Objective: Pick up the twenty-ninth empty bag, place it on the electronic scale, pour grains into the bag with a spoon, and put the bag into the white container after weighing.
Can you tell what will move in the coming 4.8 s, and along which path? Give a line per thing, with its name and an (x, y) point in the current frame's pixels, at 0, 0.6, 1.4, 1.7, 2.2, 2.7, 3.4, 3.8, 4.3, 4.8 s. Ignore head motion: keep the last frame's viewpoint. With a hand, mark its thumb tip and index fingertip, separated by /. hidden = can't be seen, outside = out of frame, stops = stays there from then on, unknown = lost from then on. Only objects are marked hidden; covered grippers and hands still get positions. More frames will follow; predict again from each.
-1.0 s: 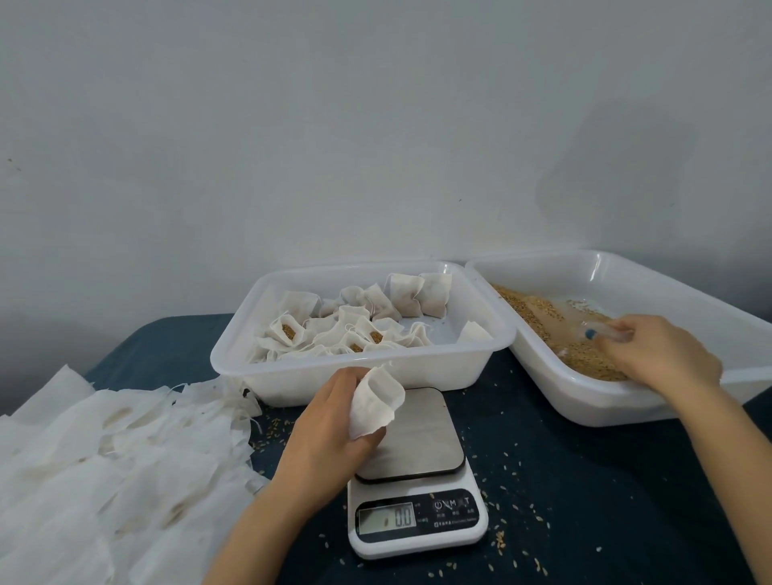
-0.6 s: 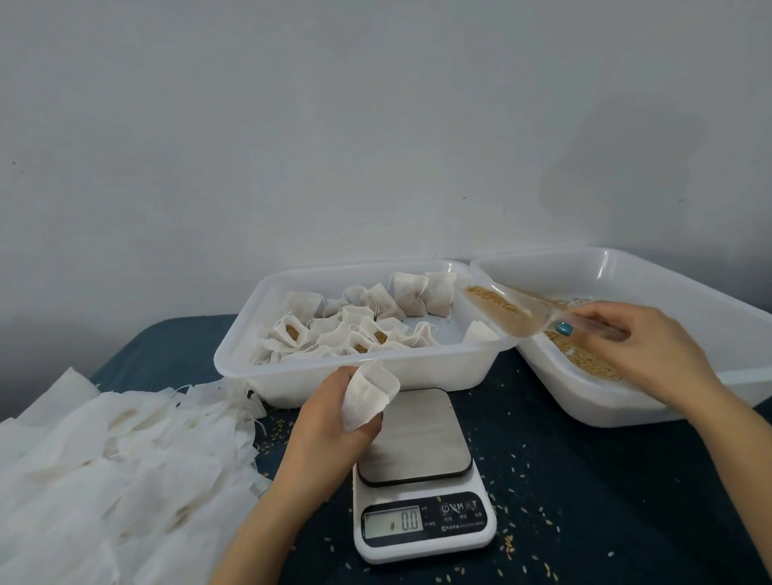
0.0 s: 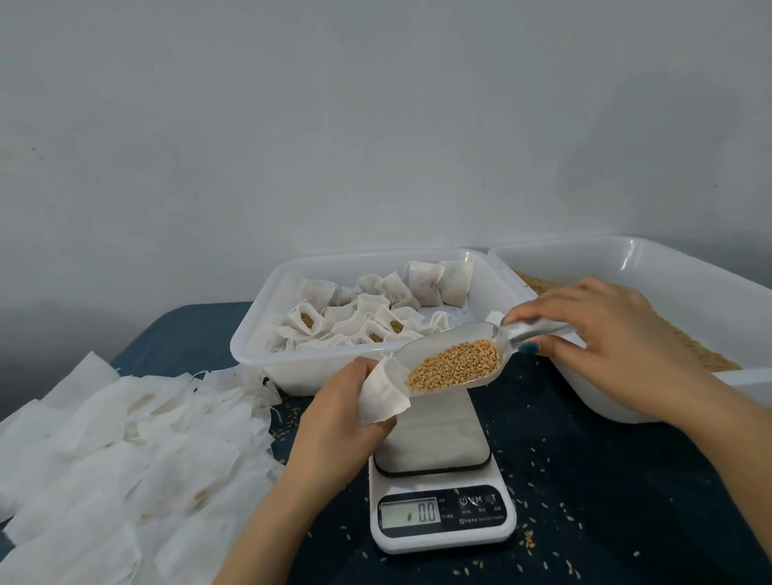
small white drawstring bag: (381, 394) (396, 409) (390, 404) (385, 402) (382, 401) (365, 400) (354, 402) (369, 403) (438, 403) (418, 418)
clear plastic scoop: (464, 355) (456, 357) (444, 347) (445, 344) (450, 336) (504, 303) (581, 337) (600, 346) stops
left hand: (390, 413)/(392, 382) (418, 428)/(406, 391) (413, 412)/(408, 384) (411, 408)/(406, 386) (402, 402)/(400, 387) (375, 369)/(385, 389) (351, 355)/(382, 357) (364, 357)/(389, 350) (426, 355)/(448, 353) (385, 364)/(386, 379)
right hand: (529, 340)/(504, 320) (521, 332)/(495, 310) (507, 306)/(490, 282) (506, 302)/(492, 278) (520, 301)/(501, 278) (562, 317)/(543, 307) (604, 342)/(621, 365) (496, 345)/(489, 345) (463, 388)/(455, 388) (469, 388)/(462, 389)

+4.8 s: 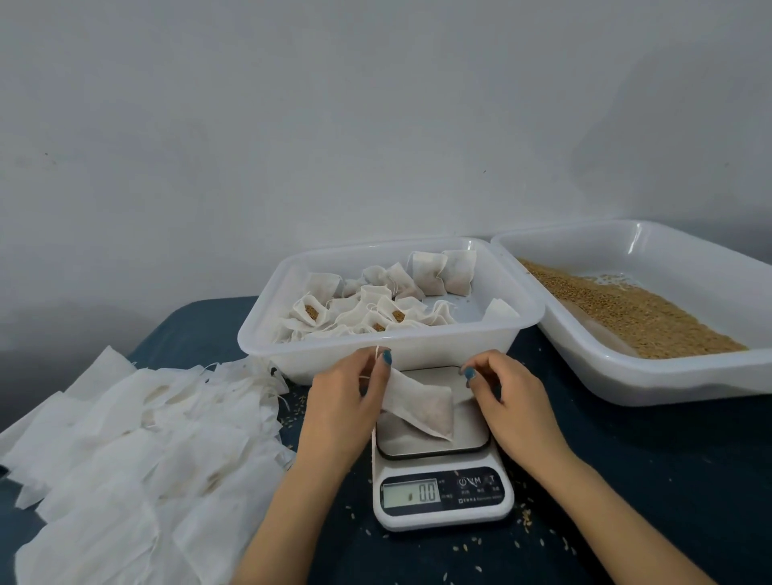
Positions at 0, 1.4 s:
small white drawstring bag: (419, 403) (414, 384)
left hand: (384, 352)/(387, 366) (408, 340)/(410, 367)

